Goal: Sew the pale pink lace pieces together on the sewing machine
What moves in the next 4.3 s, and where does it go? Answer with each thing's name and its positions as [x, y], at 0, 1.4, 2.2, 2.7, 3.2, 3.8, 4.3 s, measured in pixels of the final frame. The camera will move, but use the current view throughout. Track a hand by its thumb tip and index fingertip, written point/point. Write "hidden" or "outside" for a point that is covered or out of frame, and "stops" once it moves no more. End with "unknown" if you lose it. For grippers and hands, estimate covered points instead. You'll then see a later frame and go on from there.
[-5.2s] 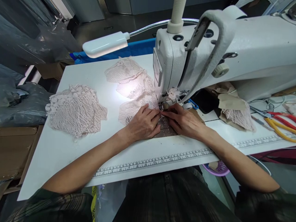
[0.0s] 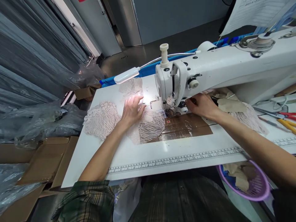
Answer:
pale pink lace piece: [148, 126] [141, 124] [159, 157] [156, 155] [159, 156] stops
pale pink lace piece: [135, 101] [133, 102] [145, 125] [146, 124] [149, 124] [144, 123] [133, 117]
pale pink lace piece: [131, 86] [131, 86] [138, 101] [129, 97] stops
blue thread snips: hidden [170, 122] [171, 133] [172, 129] [185, 125] [202, 118] [202, 118]
left hand: [145, 106]/[144, 100] [157, 132]/[157, 132] [186, 175]/[188, 173] [184, 173]/[184, 170] [155, 123]/[156, 120] [144, 111]/[139, 113] [127, 103]/[123, 101]
right hand: [186, 101]/[184, 101] [171, 117]/[178, 127] [171, 128]/[182, 136] [175, 128]/[185, 136] [183, 127]/[181, 126] [155, 124]/[151, 110] [137, 104]/[139, 108]

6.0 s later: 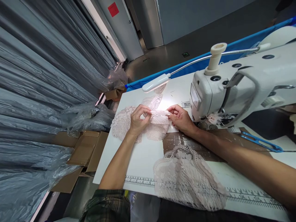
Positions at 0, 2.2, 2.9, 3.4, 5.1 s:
pale pink lace piece: [157, 124] [173, 136] [170, 125] [170, 126] [178, 115]
left hand: [150, 113]/[150, 116] [179, 118]/[181, 115] [195, 129]/[196, 124] [194, 127]/[194, 124] [189, 121]/[188, 112]

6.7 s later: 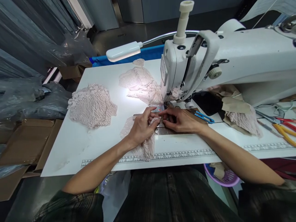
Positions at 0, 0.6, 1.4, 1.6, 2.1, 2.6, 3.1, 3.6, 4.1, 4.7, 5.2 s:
left hand: [160, 121]/[158, 110] [160, 120]/[159, 105] [162, 121]/[159, 110] [162, 121]/[159, 109] [163, 123]/[159, 111] [164, 123]/[159, 112] [164, 123]/[159, 111] [164, 130]/[162, 132] [165, 131]/[164, 126] [164, 128]/[160, 126] [165, 130]/[164, 128]
right hand: [165, 123]/[159, 116] [165, 123]/[158, 113] [166, 121]/[165, 121] [165, 120]/[166, 121] [166, 117]/[165, 115] [165, 119]/[166, 120] [162, 118]/[165, 119] [168, 130]/[167, 133] [173, 134]/[170, 124] [170, 129]/[164, 123] [168, 125]/[169, 127]

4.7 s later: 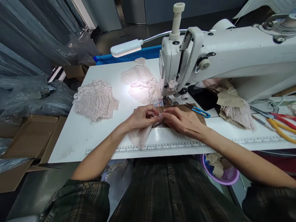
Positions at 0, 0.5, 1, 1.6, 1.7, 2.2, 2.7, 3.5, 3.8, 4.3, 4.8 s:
pale pink lace piece: [142, 130] [144, 128] [146, 125] [147, 123] [147, 122] [149, 124] [147, 124] [149, 122] [149, 121] [153, 119] [153, 120]
left hand: [162, 120]/[158, 118] [162, 121]/[162, 120] [149, 116]/[148, 118] [150, 114]/[147, 114] [149, 112]/[146, 114] [155, 117]/[154, 116] [150, 120]/[149, 122] [153, 117]/[149, 116] [152, 114]/[148, 114] [151, 106]/[147, 109] [157, 116]/[149, 109]
right hand: [167, 121]/[161, 116] [164, 116]/[165, 118] [179, 114]/[179, 115] [157, 116]/[157, 118] [158, 116]/[159, 118] [160, 115]/[160, 118] [159, 127]/[164, 129] [158, 120]/[158, 120] [157, 119]/[158, 120] [161, 118]/[164, 121] [160, 113]/[162, 120]

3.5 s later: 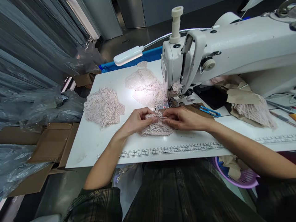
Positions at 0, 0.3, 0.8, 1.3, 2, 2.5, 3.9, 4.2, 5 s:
pale pink lace piece: [155, 125] [156, 124] [159, 122] [160, 123] [159, 123] [161, 123] [160, 124] [158, 121] [158, 125]
left hand: [159, 120]/[155, 119] [159, 117]/[154, 117] [156, 109]/[153, 112] [163, 119]/[155, 112] [161, 118]/[159, 116] [159, 120]/[161, 122] [161, 122]/[161, 125] [155, 120]/[155, 123] [161, 123]/[155, 113]
right hand: [164, 122]/[165, 123] [163, 122]/[165, 122] [167, 121]/[171, 124] [166, 116]/[168, 123] [166, 118]/[163, 118] [166, 119]/[162, 119] [163, 121]/[164, 125] [171, 116]/[175, 123] [156, 121]/[161, 124]

